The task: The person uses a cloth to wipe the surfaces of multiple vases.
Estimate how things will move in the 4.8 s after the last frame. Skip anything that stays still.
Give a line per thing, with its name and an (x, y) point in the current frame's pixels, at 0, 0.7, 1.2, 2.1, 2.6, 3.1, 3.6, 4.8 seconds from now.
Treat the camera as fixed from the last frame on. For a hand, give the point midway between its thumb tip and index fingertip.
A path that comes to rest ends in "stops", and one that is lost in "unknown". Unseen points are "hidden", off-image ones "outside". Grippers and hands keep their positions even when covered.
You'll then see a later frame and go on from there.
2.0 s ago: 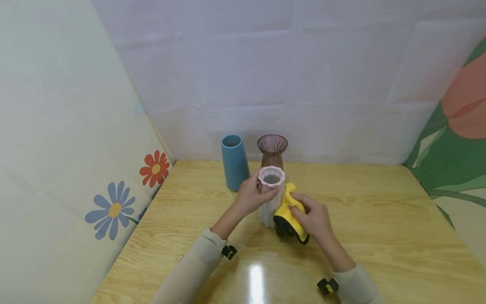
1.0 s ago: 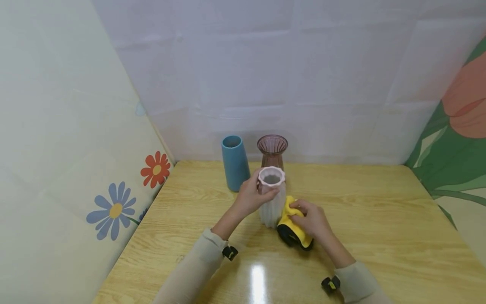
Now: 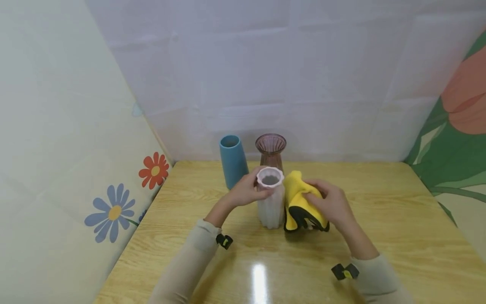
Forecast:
yellow and black cloth: (302, 203) (294, 194) (290, 198) (289, 208) (291, 213) (292, 219) (294, 222) (288, 194)
right hand: (295, 188) (284, 179) (281, 183) (282, 194) (282, 200) (282, 204) (282, 209) (278, 180)

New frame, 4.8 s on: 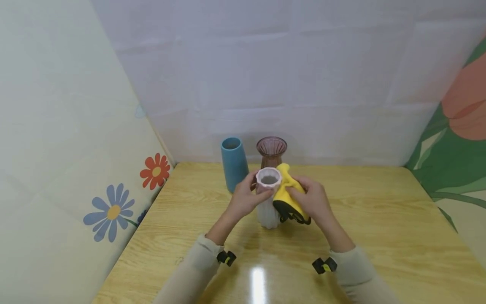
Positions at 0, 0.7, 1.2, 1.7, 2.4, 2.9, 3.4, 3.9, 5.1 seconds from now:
yellow and black cloth: (289, 196) (288, 203) (288, 208) (287, 212) (292, 213) (283, 195) (281, 197) (283, 202) (291, 215)
right hand: (279, 182) (281, 190) (282, 195) (280, 202) (286, 209) (277, 194) (271, 202) (274, 208) (280, 224)

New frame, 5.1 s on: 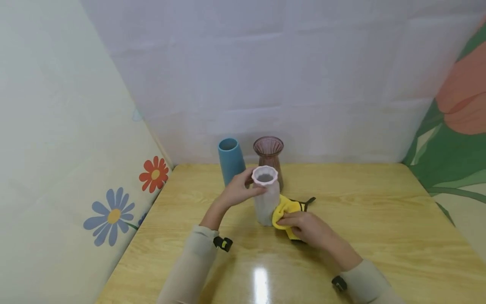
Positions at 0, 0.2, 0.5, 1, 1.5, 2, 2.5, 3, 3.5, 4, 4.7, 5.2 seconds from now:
yellow and black cloth: (289, 214) (297, 209) (296, 187) (283, 192) (280, 196) (281, 198) (283, 202) (284, 208) (287, 211) (288, 214) (283, 191) (282, 196)
right hand: (278, 223) (292, 201) (299, 182) (277, 189) (273, 198) (274, 202) (274, 209) (275, 217) (274, 224) (281, 216) (277, 186) (275, 195)

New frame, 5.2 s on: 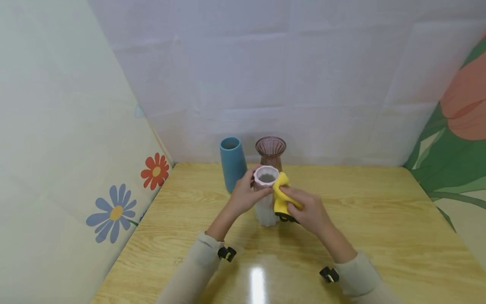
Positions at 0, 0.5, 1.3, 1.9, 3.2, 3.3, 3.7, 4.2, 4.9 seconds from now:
yellow and black cloth: (283, 198) (283, 200) (283, 207) (288, 211) (287, 191) (283, 194) (280, 198) (281, 200) (283, 208)
right hand: (276, 196) (276, 202) (274, 215) (274, 223) (286, 186) (279, 189) (274, 198) (273, 206) (273, 217)

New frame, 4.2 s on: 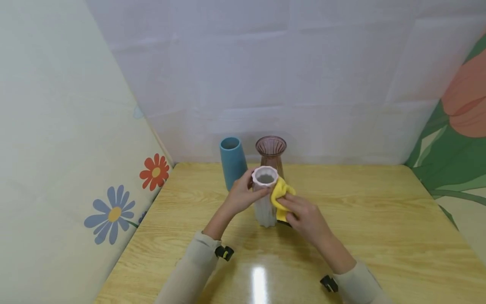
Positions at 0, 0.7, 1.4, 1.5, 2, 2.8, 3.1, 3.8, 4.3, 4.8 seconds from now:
yellow and black cloth: (283, 200) (285, 208) (292, 212) (293, 213) (300, 195) (282, 193) (281, 197) (282, 202) (283, 207) (285, 210)
right hand: (274, 206) (274, 217) (274, 229) (275, 229) (304, 184) (277, 195) (275, 200) (275, 209) (274, 214) (274, 221)

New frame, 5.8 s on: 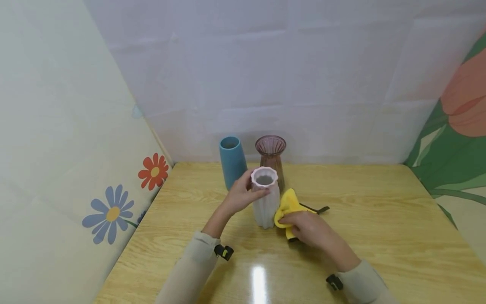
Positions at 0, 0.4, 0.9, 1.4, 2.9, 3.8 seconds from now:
white ribbed vase: (265, 201) (269, 200) (273, 199) (278, 197) (290, 187) (297, 183)
yellow and black cloth: (290, 213) (292, 212) (299, 210) (304, 205) (315, 192) (323, 188)
left hand: (258, 180) (262, 179) (267, 178) (272, 175) (284, 166) (293, 162)
right hand: (278, 226) (285, 215) (295, 201) (303, 194) (316, 182) (322, 175)

